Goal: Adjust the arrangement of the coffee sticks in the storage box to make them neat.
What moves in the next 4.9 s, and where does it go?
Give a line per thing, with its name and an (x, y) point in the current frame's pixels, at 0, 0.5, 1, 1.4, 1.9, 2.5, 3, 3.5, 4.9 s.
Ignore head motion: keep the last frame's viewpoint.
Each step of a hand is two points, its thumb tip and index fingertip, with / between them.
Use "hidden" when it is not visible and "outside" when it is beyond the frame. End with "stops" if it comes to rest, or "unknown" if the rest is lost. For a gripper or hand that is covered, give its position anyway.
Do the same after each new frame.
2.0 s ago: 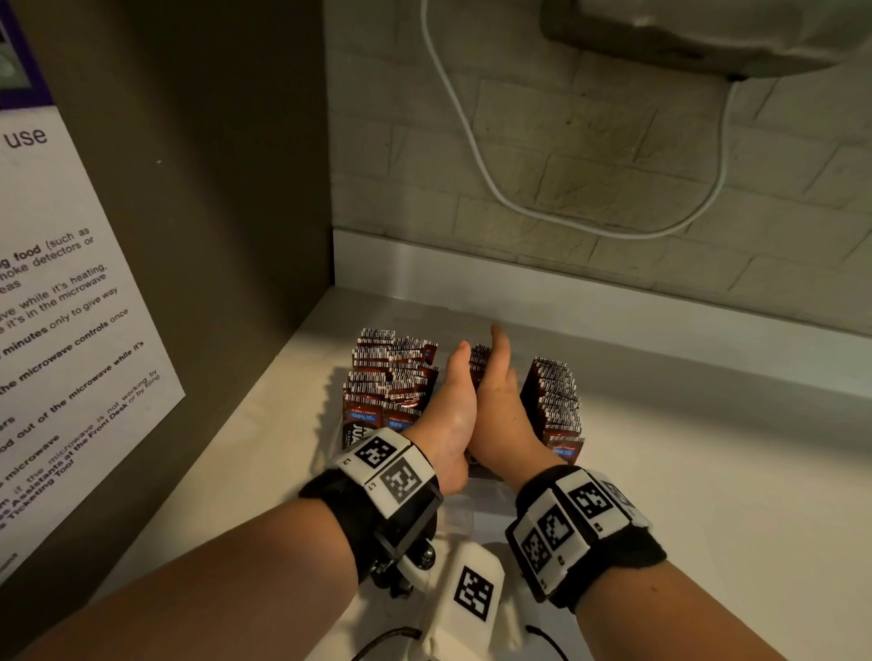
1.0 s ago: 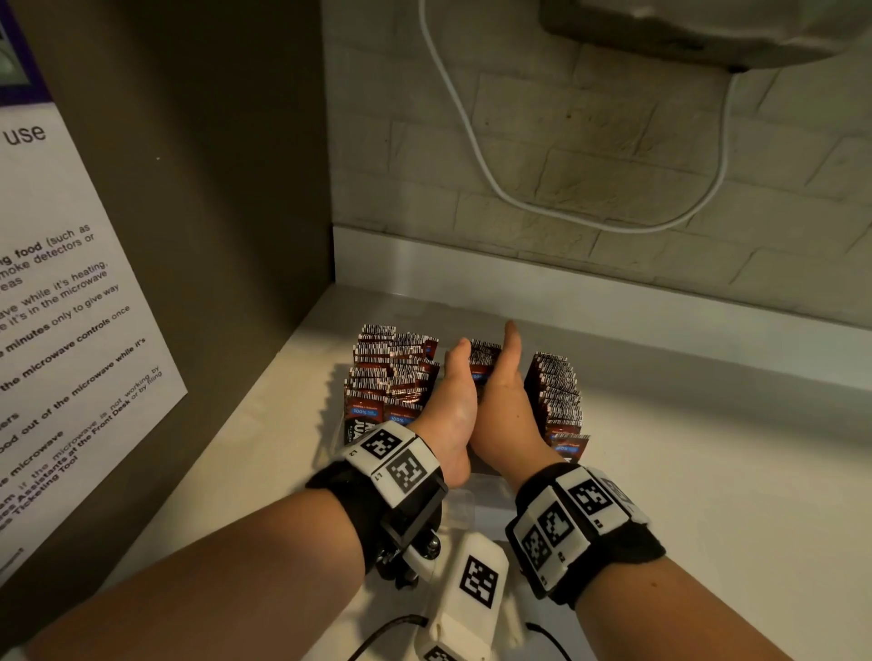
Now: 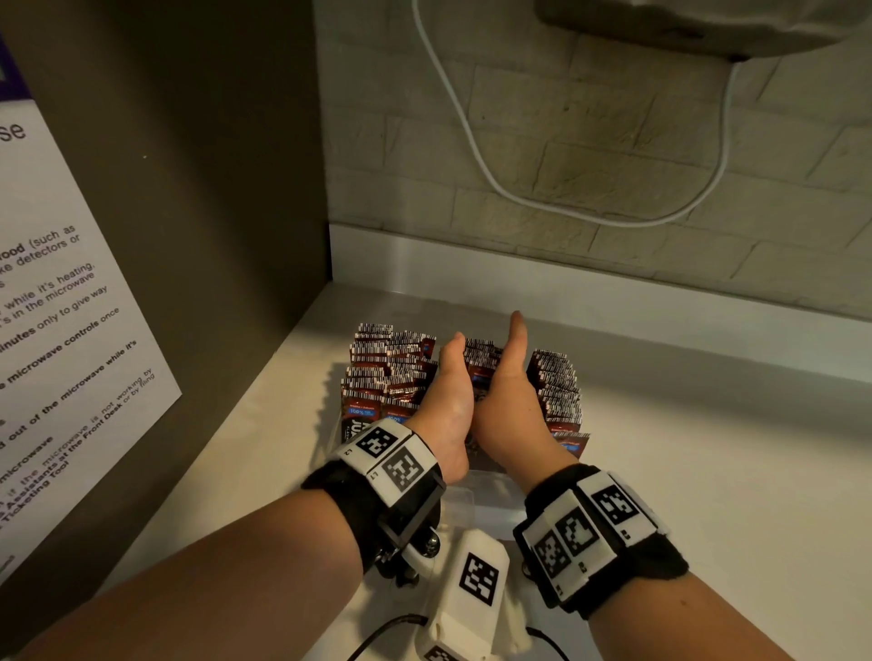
left hand: (466, 333)/(488, 359) (469, 330)/(482, 362) (472, 332)/(485, 366) (470, 330)/(488, 353) (476, 323)/(491, 362) (491, 331)/(495, 360) (490, 330)/(490, 357) (503, 316)/(498, 355) (477, 335)/(504, 360)
right hand: (458, 385)/(516, 308) (454, 399)/(504, 313) (448, 398)/(498, 320) (441, 398)/(495, 320) (452, 405)/(510, 322) (465, 391)/(516, 320) (457, 392)/(523, 322) (454, 391)/(511, 320) (454, 396)/(514, 320)

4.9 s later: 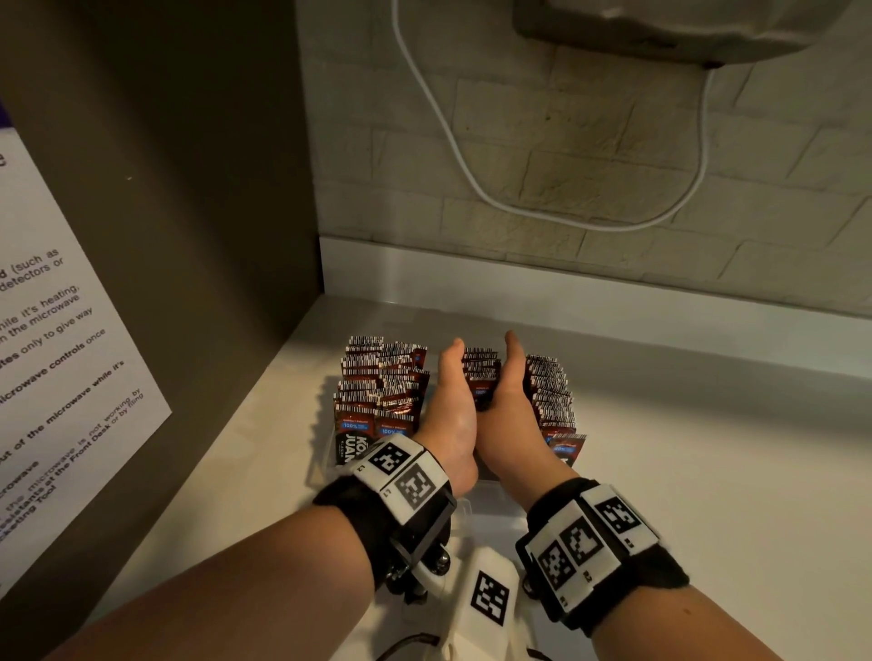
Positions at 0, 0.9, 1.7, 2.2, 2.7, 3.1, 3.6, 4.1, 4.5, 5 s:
small bunch of coffee sticks: hidden hidden hidden hidden hidden (398, 432) (411, 432) (450, 441) (468, 433) (476, 409)
left hand: (467, 344)/(495, 367) (472, 344)/(497, 371) (473, 328)/(490, 360) (464, 284)/(461, 273) (363, 416)/(388, 366) (355, 418)/(375, 381) (362, 419)/(373, 369) (431, 350)/(459, 360) (452, 334)/(485, 374) (457, 326)/(483, 359)
right hand: (446, 405)/(504, 327) (449, 409)/(501, 327) (449, 406)/(511, 323) (487, 373)/(515, 287) (373, 429)/(372, 365) (402, 423)/(378, 384) (420, 421)/(402, 402) (459, 425)/(442, 406) (480, 427)/(461, 392) (469, 426)/(454, 376)

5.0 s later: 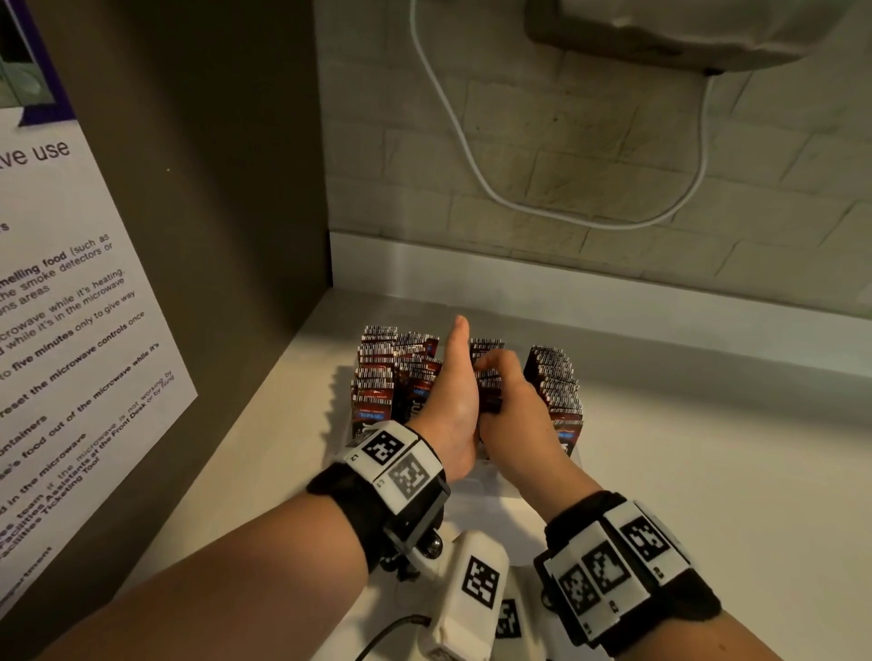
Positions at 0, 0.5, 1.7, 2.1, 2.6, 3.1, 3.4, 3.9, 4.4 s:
row of red-black coffee sticks: (486, 352) (493, 365) stops
left hand: (472, 315)/(493, 349) (478, 322)/(481, 347) (478, 324)/(494, 341) (488, 330)/(513, 363) (491, 323)/(502, 342) (487, 330)/(514, 358) (486, 329)/(513, 355) (487, 331)/(509, 353) (485, 330)/(508, 361)
right hand: (480, 412)/(467, 363) (478, 401)/(520, 318) (473, 410)/(529, 340) (472, 409)/(496, 373) (473, 412)/(499, 368) (468, 409)/(493, 367) (465, 409)/(493, 363) (463, 412)/(490, 365) (467, 416)/(498, 361)

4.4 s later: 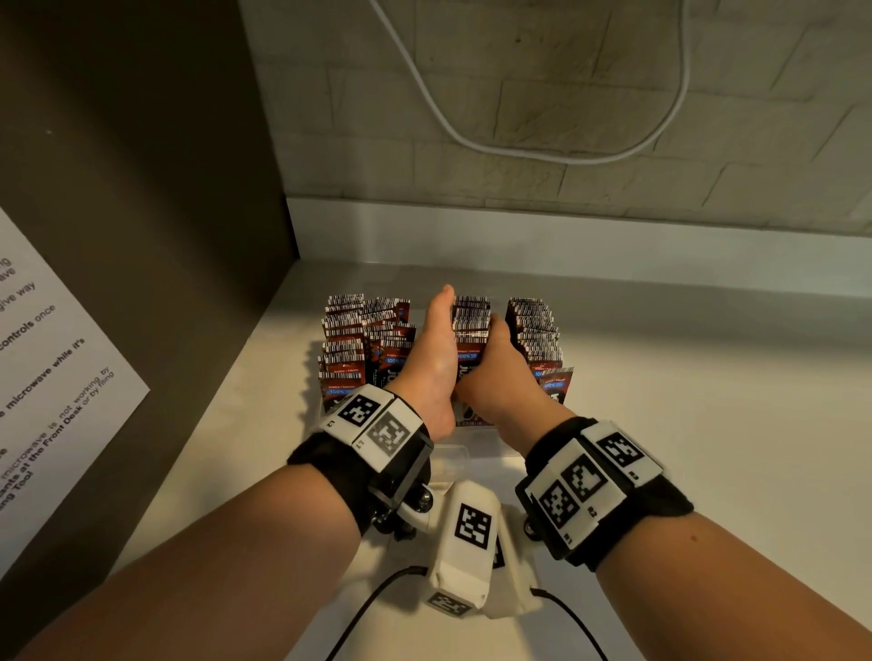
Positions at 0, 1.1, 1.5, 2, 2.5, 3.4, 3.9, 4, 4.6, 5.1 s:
row of red-black coffee sticks: (471, 327) (468, 327) (469, 328) (440, 336) (440, 336) (440, 336) (440, 336) (440, 336) (440, 336) (455, 313)
small bunch of coffee sticks: hidden hidden hidden hidden (387, 387) (389, 387) (385, 388) (385, 386) (466, 369) hidden
left hand: (456, 288)/(483, 318) (446, 267)/(448, 310) (445, 261)/(444, 308) (398, 240)/(414, 231) (357, 385)/(364, 345) (332, 370)/(341, 338) (338, 388)/(351, 325) (339, 388)/(355, 325) (410, 274)/(432, 290) (421, 275)/(487, 324)
right hand: (447, 381)/(476, 320) (443, 366)/(504, 300) (445, 356)/(509, 298) (473, 296)/(474, 248) (389, 359)/(375, 328) (389, 356)/(372, 344) (388, 363)/(371, 344) (390, 361)/(371, 345) (473, 345)/(451, 333) (450, 370)/(442, 315)

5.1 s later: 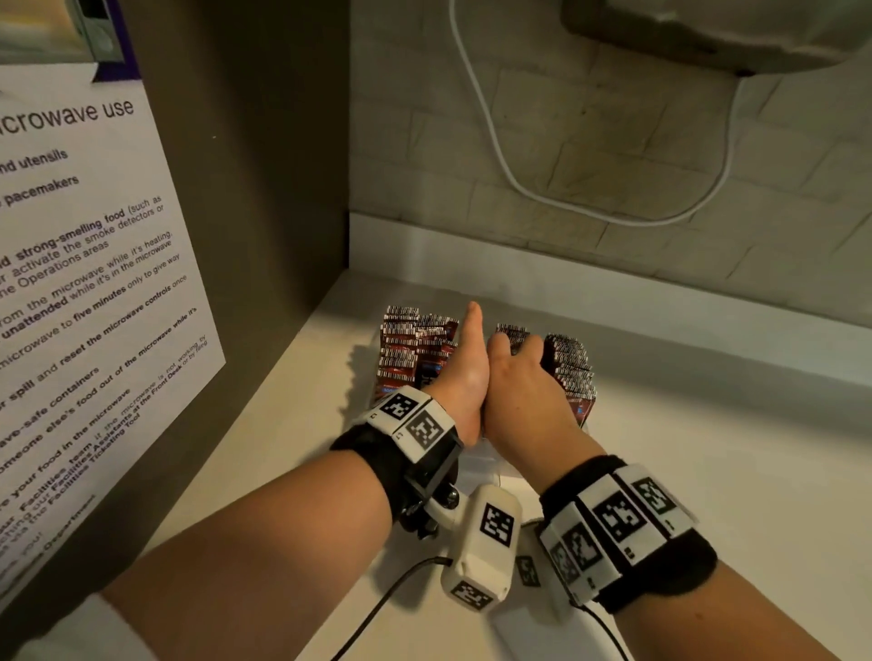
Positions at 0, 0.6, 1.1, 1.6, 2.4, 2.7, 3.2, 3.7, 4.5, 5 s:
row of red-black coffee sticks: (514, 337) (507, 357) (520, 355) (514, 366) stops
row of red-black coffee sticks: (436, 345) (436, 345) (436, 345) (436, 345) (439, 343) (442, 341) (456, 343) (462, 341) (472, 340) (474, 339)
left hand: (481, 299)/(529, 352) (484, 298)/(528, 353) (511, 299)/(506, 344) (472, 322)/(477, 345) (422, 292)/(456, 339) (421, 292)/(455, 335) (425, 307)/(476, 346) (434, 296)/(463, 344) (453, 295)/(454, 325) (455, 299)/(460, 333)
right hand: (491, 388)/(489, 338) (506, 387)/(539, 331) (501, 406)/(511, 369) (514, 354)/(538, 287) (416, 378)/(470, 319) (415, 375)/(461, 332) (426, 374)/(448, 346) (428, 372)/(456, 341) (430, 358)/(480, 326) (429, 361)/(482, 325)

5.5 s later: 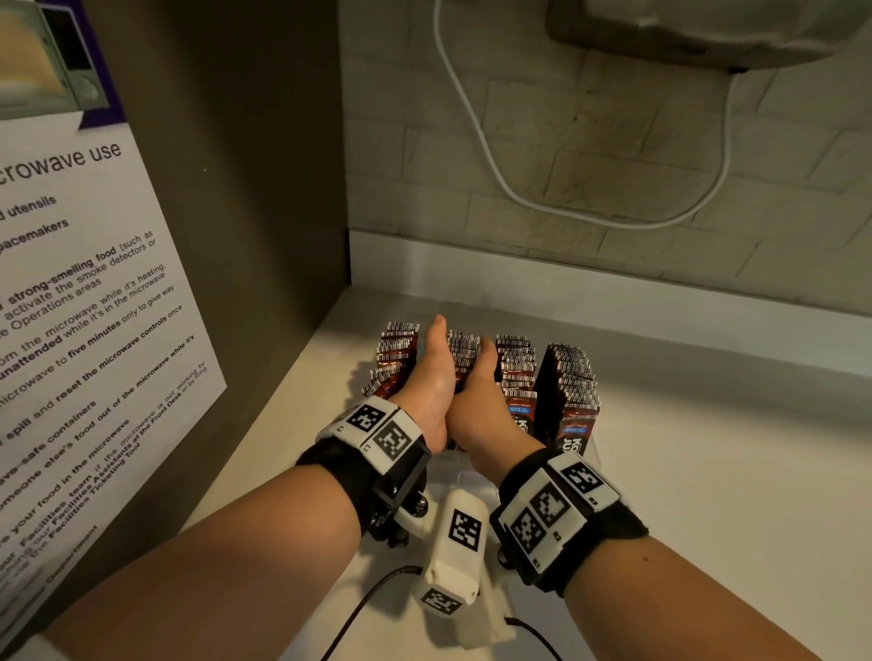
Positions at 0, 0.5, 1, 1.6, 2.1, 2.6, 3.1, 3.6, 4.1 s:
row of red-black coffee sticks: (463, 356) (431, 374) stops
row of red-black coffee sticks: (391, 361) (391, 361) (385, 370) (394, 363) (391, 360) (390, 354) (391, 352) (393, 362) (418, 409)
small bunch of coffee sticks: hidden hidden hidden (400, 413) (407, 405) (400, 400) (406, 400) (481, 333) (495, 366)
left hand: (447, 311)/(459, 346) (370, 320)/(370, 302) (378, 426)/(373, 407) (391, 389)/(394, 382) (363, 370)/(379, 360) (384, 387)/(376, 379) (388, 391)/(382, 377) (402, 374)/(412, 342) (441, 385)/(431, 353)
right hand: (427, 384)/(486, 335) (463, 346)/(465, 281) (385, 420)/(405, 376) (390, 402)/(390, 384) (391, 393)/(385, 383) (379, 390)/(378, 377) (385, 380)/(388, 367) (491, 310)/(491, 308) (502, 335)/(501, 335)

